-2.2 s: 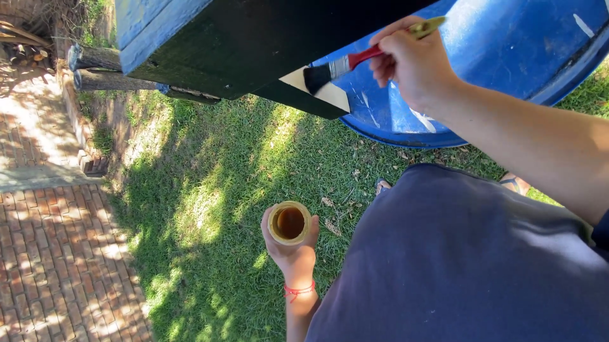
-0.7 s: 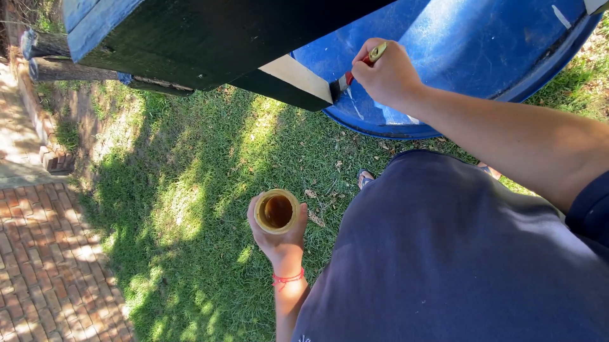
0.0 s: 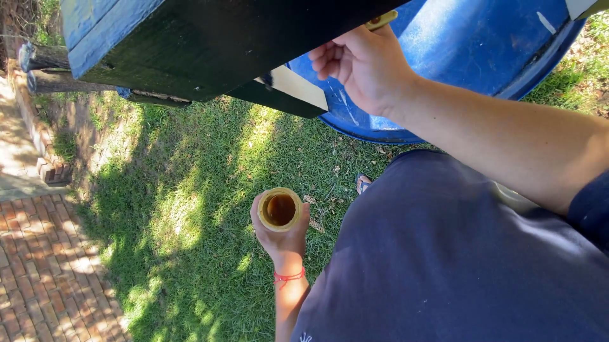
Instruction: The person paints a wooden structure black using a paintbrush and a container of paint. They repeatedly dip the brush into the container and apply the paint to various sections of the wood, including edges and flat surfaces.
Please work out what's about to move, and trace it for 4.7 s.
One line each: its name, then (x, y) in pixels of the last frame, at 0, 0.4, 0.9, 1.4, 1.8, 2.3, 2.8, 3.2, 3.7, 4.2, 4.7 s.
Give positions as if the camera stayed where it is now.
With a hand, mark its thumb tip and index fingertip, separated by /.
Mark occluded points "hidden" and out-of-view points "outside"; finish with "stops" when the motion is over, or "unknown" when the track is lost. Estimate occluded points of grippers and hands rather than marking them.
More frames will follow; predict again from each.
red-handled paintbrush: (379, 20) (396, 35) (520, 113) outside outside outside outside (535, 2) outside (498, 33) outside
yellowish paint jar: (280, 210) (296, 193) (366, 152) (373, 147) (384, 146) (354, 158) (350, 163) (351, 163) (350, 166) (344, 169) (342, 169)
left hand: (308, 204)/(267, 192) (329, 195)/(285, 175) (393, 167)/(362, 123) (393, 168)/(373, 121) (407, 166)/(385, 119) (382, 178)/(354, 135) (377, 179)/(349, 139) (378, 181)/(350, 140) (378, 182)/(350, 142) (372, 183)/(343, 146) (370, 184)/(341, 146)
right hand: (333, 32)/(322, 46) (417, 47)/(401, 44) (522, 154)/(515, 148) outside outside outside outside outside/(504, 3) outside (490, 28)/(474, 36) outside

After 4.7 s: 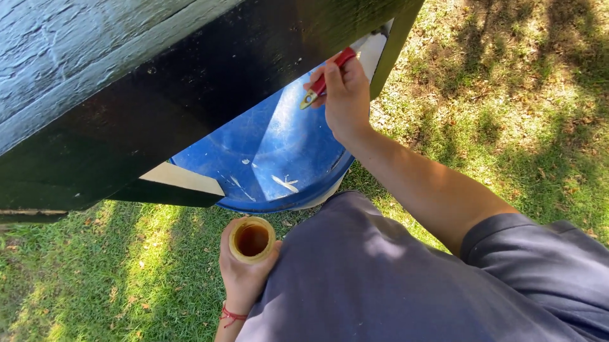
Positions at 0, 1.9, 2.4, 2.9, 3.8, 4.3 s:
red-handled paintbrush: (344, 58) (436, 235) (351, 232) (338, 234) (366, 208) (435, 134)
yellowish paint jar: (252, 239) (279, 197) (286, 205) (278, 210) (306, 192) (349, 165)
left hand: (281, 245)/(246, 219) (293, 186)/(257, 165) (291, 189)/(264, 175) (283, 192)/(252, 184) (308, 176)/(286, 164) (357, 155)/(329, 140)
right hand: (332, 65)/(324, 67) (471, 269)/(461, 273) (365, 272)/(340, 252) (335, 252)/(316, 239) (371, 226)/(350, 214) (450, 111)/(435, 123)

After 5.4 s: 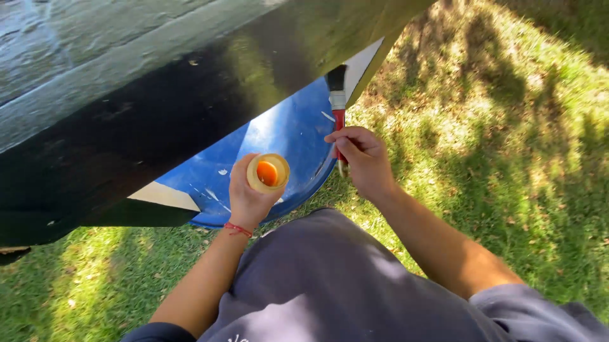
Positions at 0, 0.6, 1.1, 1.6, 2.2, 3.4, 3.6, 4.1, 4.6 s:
red-handled paintbrush: (340, 118) (327, 95) (325, 98) (322, 102) (317, 111) (325, 102) (330, 104) (334, 94) (340, 77)
right hand: (343, 138)/(330, 135) (311, 101)/(314, 104) (315, 101)/(313, 106) (310, 105)/(310, 110) (310, 109)/(309, 117) (315, 104)/(313, 110) (314, 108)/(314, 113) (315, 104)/(317, 111) (323, 79)/(323, 86)

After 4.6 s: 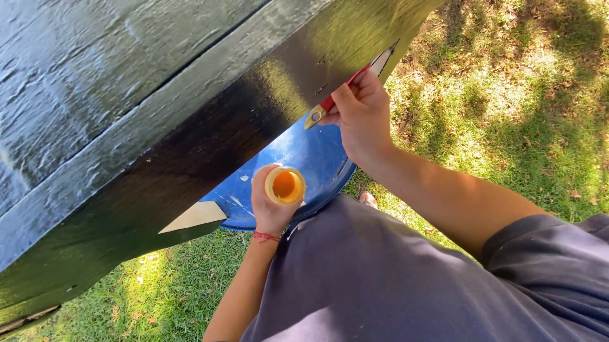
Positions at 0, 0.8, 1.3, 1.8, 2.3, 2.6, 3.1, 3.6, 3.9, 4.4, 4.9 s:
red-handled paintbrush: (356, 77) (335, 126) (355, 76) (342, 112) (337, 113) (343, 97) (327, 109) (360, 97) (347, 74) (349, 99) (344, 119)
right hand: (336, 82)/(337, 88) (323, 129)/(323, 135) (334, 83)/(334, 91) (335, 113)/(332, 119) (333, 110)/(328, 119) (330, 102)/(330, 109) (332, 83)/(329, 87) (344, 108)/(341, 112) (340, 85)/(337, 92) (336, 105)/(333, 109) (338, 120)/(332, 125)

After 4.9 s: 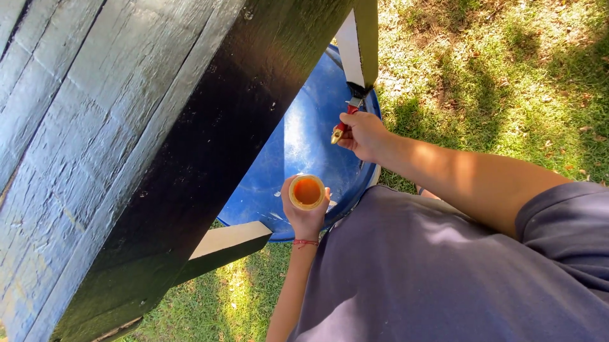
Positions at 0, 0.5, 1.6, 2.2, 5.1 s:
red-handled paintbrush: (349, 112) (341, 101) (318, 94) (323, 117) hidden
yellowish paint jar: (306, 192) (305, 192) (307, 193) (308, 192) (405, 132)
left hand: (328, 190)/(295, 174) (327, 191)/(296, 176) (329, 191)/(297, 177) (331, 190)/(299, 176) (411, 114)/(365, 118)
right hand: (343, 115)/(341, 122) (333, 113)/(331, 116) (308, 110)/(311, 111) (314, 120)/(315, 124) unknown

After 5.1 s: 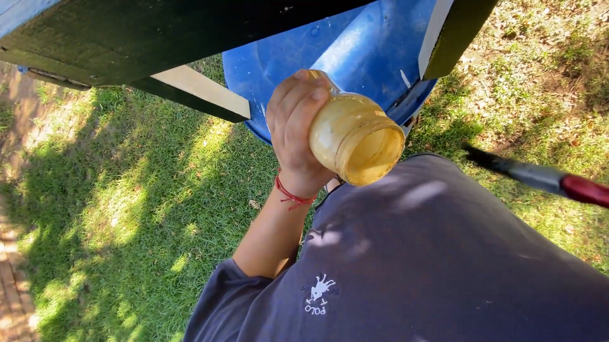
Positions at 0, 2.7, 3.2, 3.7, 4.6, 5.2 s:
red-handled paintbrush: hidden hidden (433, 178) (420, 165) (429, 175) (452, 143)
yellowish paint jar: (348, 135) (371, 130) (357, 135) (356, 133) (358, 138) (366, 133)
left hand: (372, 127)/(325, 95) (381, 122)/(347, 96) (352, 118)/(331, 105) (356, 119)/(333, 104) (361, 121)/(333, 108) (384, 133)/(346, 99)

